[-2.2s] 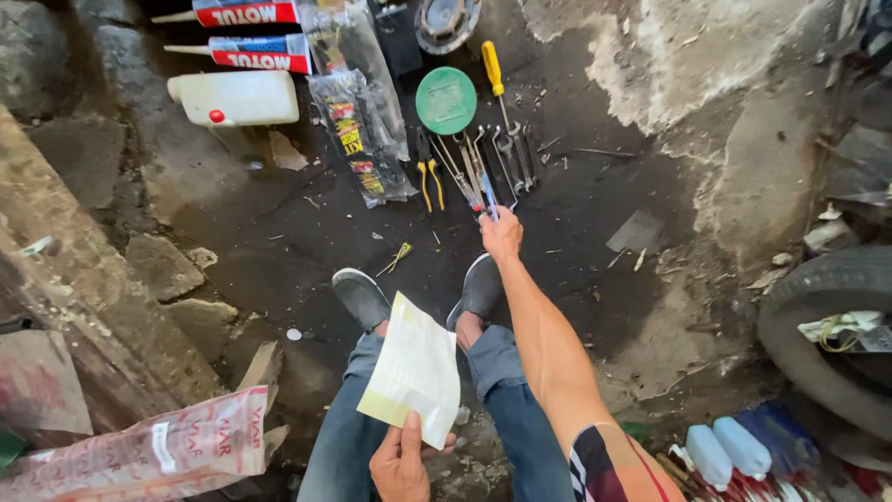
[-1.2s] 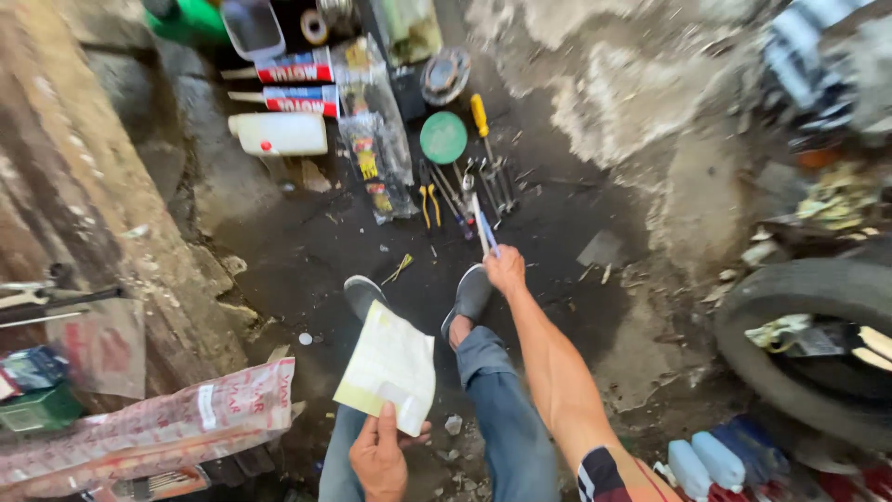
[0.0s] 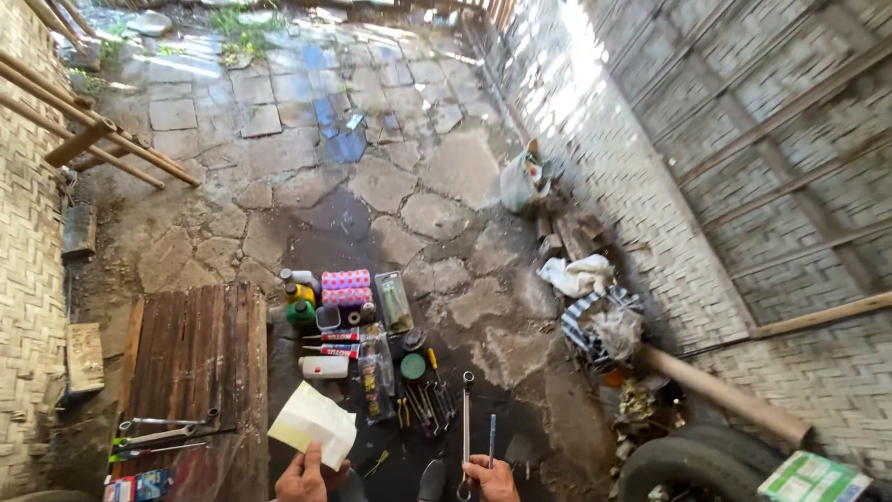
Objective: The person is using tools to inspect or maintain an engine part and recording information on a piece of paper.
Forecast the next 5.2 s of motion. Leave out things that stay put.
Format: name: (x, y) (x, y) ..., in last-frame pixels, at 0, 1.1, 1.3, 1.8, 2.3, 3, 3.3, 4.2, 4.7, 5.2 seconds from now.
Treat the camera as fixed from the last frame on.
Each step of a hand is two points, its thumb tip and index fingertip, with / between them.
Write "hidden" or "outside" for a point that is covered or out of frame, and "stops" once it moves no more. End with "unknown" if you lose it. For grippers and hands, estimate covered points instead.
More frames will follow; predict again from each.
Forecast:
pale yellow sheet of paper: (314, 424) (437, 382) (442, 404) (446, 417) (451, 425) (491, 435) (493, 435) (466, 444) (468, 438) (461, 439)
blue ballpoint pen: (492, 441) (506, 501) outside outside outside (572, 487) (567, 497) outside outside outside
long steel ring wrench: (466, 435) (444, 461) (441, 464) (436, 478) (435, 486) outside stops
left hand: (315, 443)/(324, 440) (421, 408)/(444, 406) (425, 423)/(451, 416) (417, 429)/(454, 428) (428, 441)/(456, 441) (451, 462)/(468, 461) (468, 479)/(469, 468) (464, 472)/(467, 480) (460, 476)/(471, 487) (450, 478)/(462, 475)
right hand: (465, 462)/(464, 461) outside outside outside outside (521, 473)/(516, 487) (511, 483)/(503, 501) outside (519, 495)/(493, 476) (492, 488)/(483, 472)

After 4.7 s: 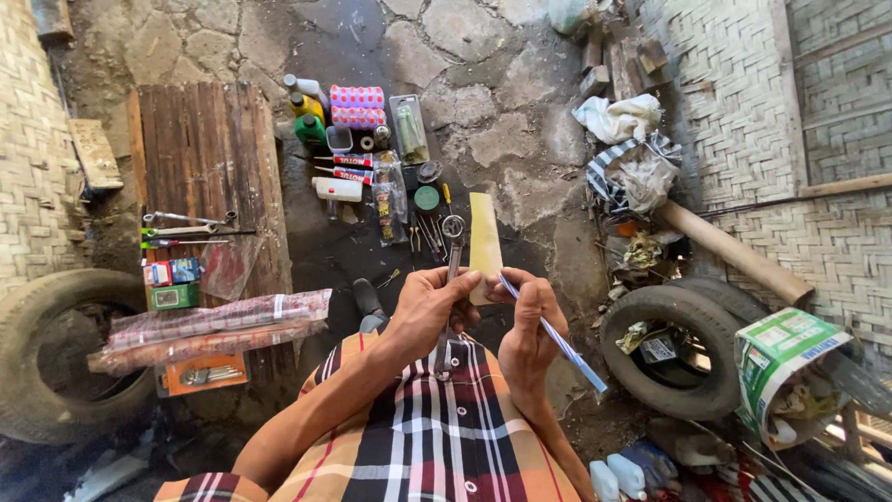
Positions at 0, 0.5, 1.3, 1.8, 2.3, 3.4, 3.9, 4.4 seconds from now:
blue ballpoint pen: (552, 333) (545, 325) (532, 313) (528, 311) (531, 312) (583, 297) (493, 284) (504, 277)
left hand: (472, 274)/(481, 285) (462, 276)/(473, 275) stops
right hand: (534, 288)/(507, 274) (504, 284)/(496, 271) (487, 280)/(485, 271) (483, 279)/(481, 270) (485, 280)/(482, 272) (546, 281)/(520, 286) (479, 281)/(484, 259) (475, 273)/(483, 262)

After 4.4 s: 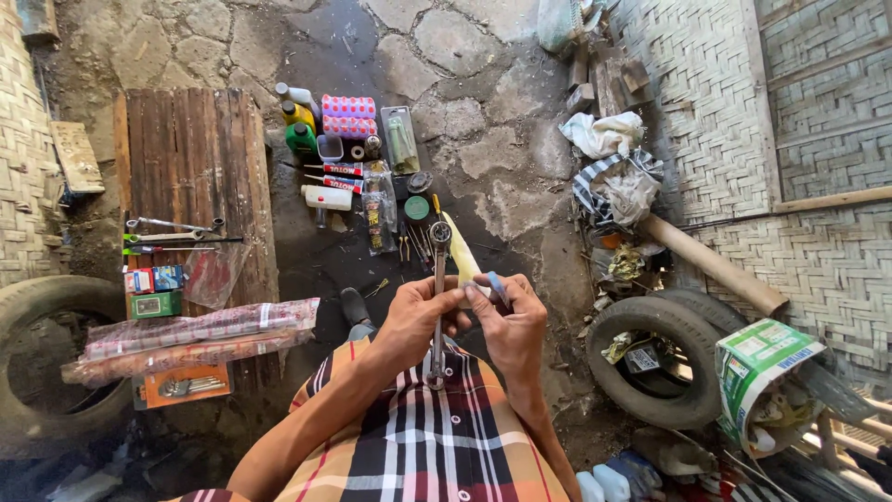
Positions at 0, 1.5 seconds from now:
pale yellow sheet of paper: (463, 258) (480, 308)
blue ballpoint pen: (499, 291) (538, 281)
left hand: (458, 289)/(467, 286) (470, 315)/(479, 302)
right hand: (471, 287)/(478, 277) (502, 295)/(501, 289)

